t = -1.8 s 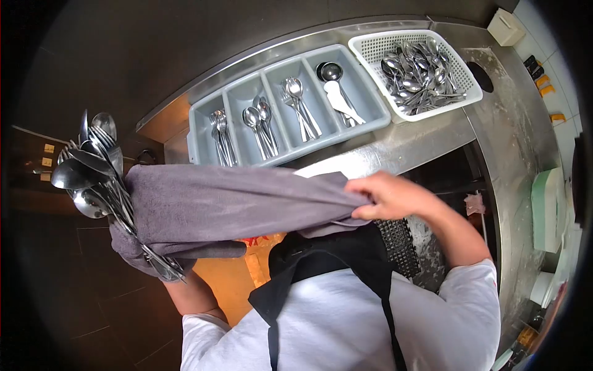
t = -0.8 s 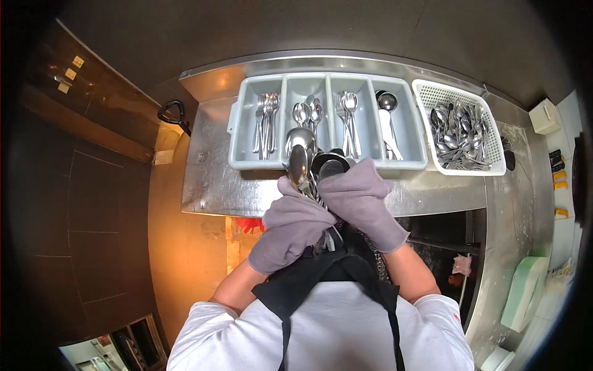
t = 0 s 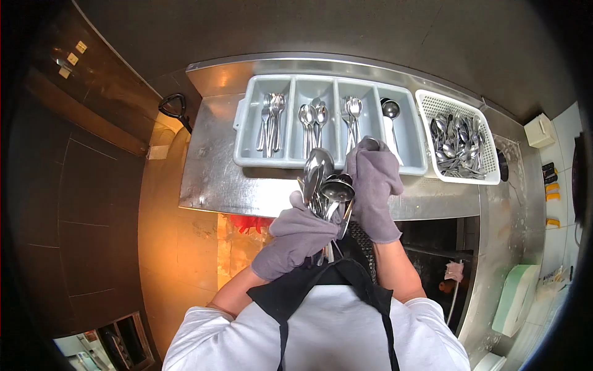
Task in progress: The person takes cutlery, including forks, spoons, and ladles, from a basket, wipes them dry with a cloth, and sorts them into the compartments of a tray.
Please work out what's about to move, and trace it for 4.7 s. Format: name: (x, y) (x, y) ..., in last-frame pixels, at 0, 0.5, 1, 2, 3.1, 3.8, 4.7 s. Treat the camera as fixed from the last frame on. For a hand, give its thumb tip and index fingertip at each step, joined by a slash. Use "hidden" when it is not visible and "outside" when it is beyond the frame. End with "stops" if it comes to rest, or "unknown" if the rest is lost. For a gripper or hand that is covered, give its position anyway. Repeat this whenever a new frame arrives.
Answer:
gray-purple cloth: (324, 221) (323, 222) (322, 215) (330, 213) (334, 220) (351, 210) (373, 218)
bunch of steel cutlery: (322, 193) (311, 190) (313, 183) (331, 186) (336, 188) (356, 178) (374, 188)
small steel ladle: (337, 191) (327, 183) (332, 171) (352, 171) (384, 158) (402, 145) (397, 135)
round steel spoon: (369, 148) (375, 154) (353, 110) stops
left hand: (318, 233)/(320, 235) (324, 233)/(326, 235) (319, 228)/(322, 230) (325, 232)/(333, 223) (333, 230)/(343, 221) (356, 226)/(365, 215) (377, 227)/(380, 220)
right hand: (362, 172)/(362, 170) (352, 183)/(359, 188) (338, 185)/(345, 183) (356, 166)/(355, 158) (378, 171)/(380, 173) (381, 184)/(376, 187) (388, 184)/(390, 176)

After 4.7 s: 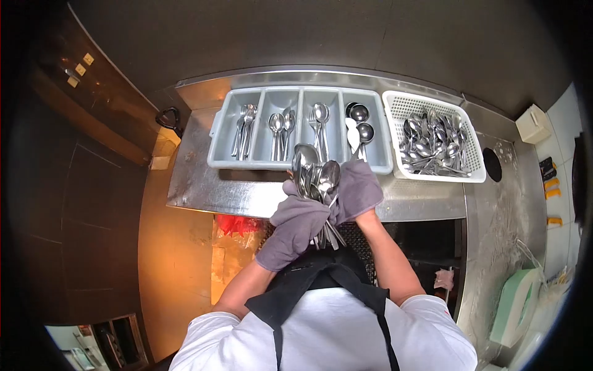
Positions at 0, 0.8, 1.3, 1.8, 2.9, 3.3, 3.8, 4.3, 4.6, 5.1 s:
gray-purple cloth: (320, 211) (278, 215) (245, 206) (236, 203) (262, 206) (270, 202) (275, 226) (278, 240) (282, 246) (284, 243)
bunch of steel cutlery: (315, 181) (255, 189) (223, 181) (217, 179) (243, 181) (256, 168) (259, 207) (278, 213) (281, 216) (285, 201)
steel fork: hidden (291, 177) (263, 189) (256, 123) hidden hidden hidden hidden hidden hidden
steel spoon: hidden hidden hidden hidden (285, 178) (296, 135) (319, 129) stops
left hand: (320, 220)/(323, 212) (283, 222)/(279, 214) (246, 211)/(243, 202) (239, 210)/(239, 200) (254, 226)/(257, 212) (266, 218)/(272, 203) (268, 235)/(277, 224) (275, 257)/(277, 241) (279, 259)/(284, 250) (288, 261)/(292, 257)
right hand: (338, 180)/(341, 172) (297, 164)/(295, 155) (256, 169)/(262, 166) (245, 167)/(246, 165) (281, 146)/(283, 139) (284, 175)/(291, 174) (275, 190)/(276, 166) (292, 194)/(294, 177) (288, 210)/(289, 195) (292, 221)/(295, 213)

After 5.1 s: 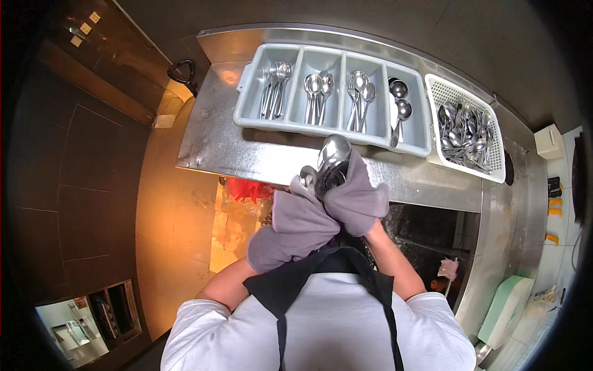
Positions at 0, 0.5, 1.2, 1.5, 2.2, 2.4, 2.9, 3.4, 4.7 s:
gray-purple cloth: (320, 218) (327, 221) (323, 222) (325, 221) (316, 206) (315, 202) (308, 189) (312, 184) (316, 186)
bunch of steel cutlery: (324, 172) (321, 179) (315, 183) (314, 179) (303, 165) (298, 166) (298, 148) stops
steel utensil: hidden hidden hidden hidden hidden (334, 178) (355, 108) hidden hidden
left hand: (322, 239)/(326, 234) (314, 224)/(315, 222) (317, 233)/(319, 230) (319, 230)/(321, 225) (314, 221)/(315, 218) (312, 218)/(313, 215) (312, 199)/(317, 189) (312, 194)/(316, 182) (310, 205)/(310, 200)
right hand: (332, 195)/(335, 186) (338, 187)/(340, 179) (336, 185)/(341, 170) (332, 188)/(332, 177) (364, 154)/(364, 147) (348, 155)/(353, 145) (335, 164)/(334, 151) (333, 162)/(340, 155) (342, 137)/(343, 125)

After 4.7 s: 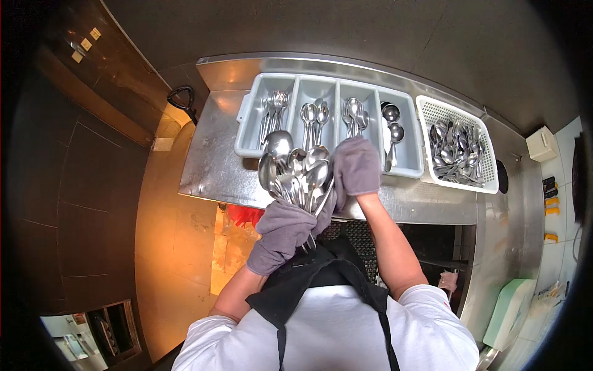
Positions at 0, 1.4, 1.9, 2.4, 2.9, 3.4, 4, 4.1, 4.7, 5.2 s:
gray-purple cloth: (315, 213) (296, 213) (301, 210) (313, 207) (309, 212) (300, 209) (294, 204) (296, 208) (290, 200) (297, 208)
bunch of steel cutlery: (295, 178) (274, 179) (282, 173) (304, 161) (306, 169) (279, 171) (281, 163) (282, 168) (276, 163) (286, 167)
steel spoon: hidden (309, 193) (342, 136) hidden hidden hidden hidden hidden hidden hidden
steel spoon: hidden hidden hidden hidden (319, 168) (318, 185) hidden hidden hidden hidden
steel spoon: hidden hidden hidden hidden hidden hidden hidden (307, 162) (312, 131) hidden
left hand: (311, 232)/(310, 227) (290, 225)/(292, 219) (299, 217)/(302, 210) (317, 212)/(321, 205) (314, 213)/(315, 210) (306, 217)/(307, 209) (295, 211)/(297, 200) (296, 217)/(296, 205) (292, 211)/(295, 196) (298, 218)/(303, 206)
right hand: (338, 165)/(339, 154) (323, 158)/(327, 155) (327, 160)/(327, 163) (335, 176)/(336, 170) (331, 163)/(332, 158) (329, 144)/(326, 154) (307, 175)/(308, 170) (311, 165)/(312, 156) (309, 166)/(306, 158) (311, 178)/(318, 163)

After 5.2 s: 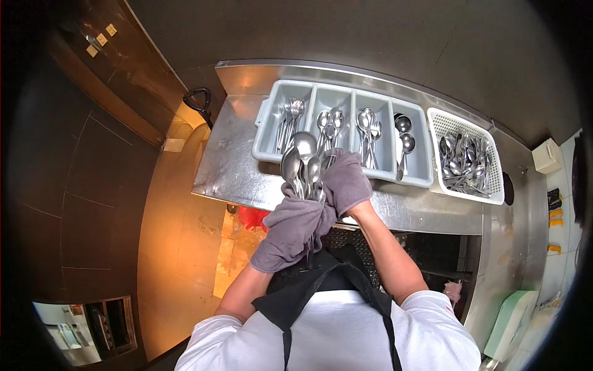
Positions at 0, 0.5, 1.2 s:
gray-purple cloth: (313, 211) (319, 222) (317, 225)
bunch of steel cutlery: (304, 172) (307, 185) (311, 180)
left hand: (314, 221)/(319, 210) (319, 232)/(321, 224) (322, 227)/(326, 218)
right hand: (327, 183)/(334, 169) (340, 188)/(347, 182) (343, 200)/(344, 196)

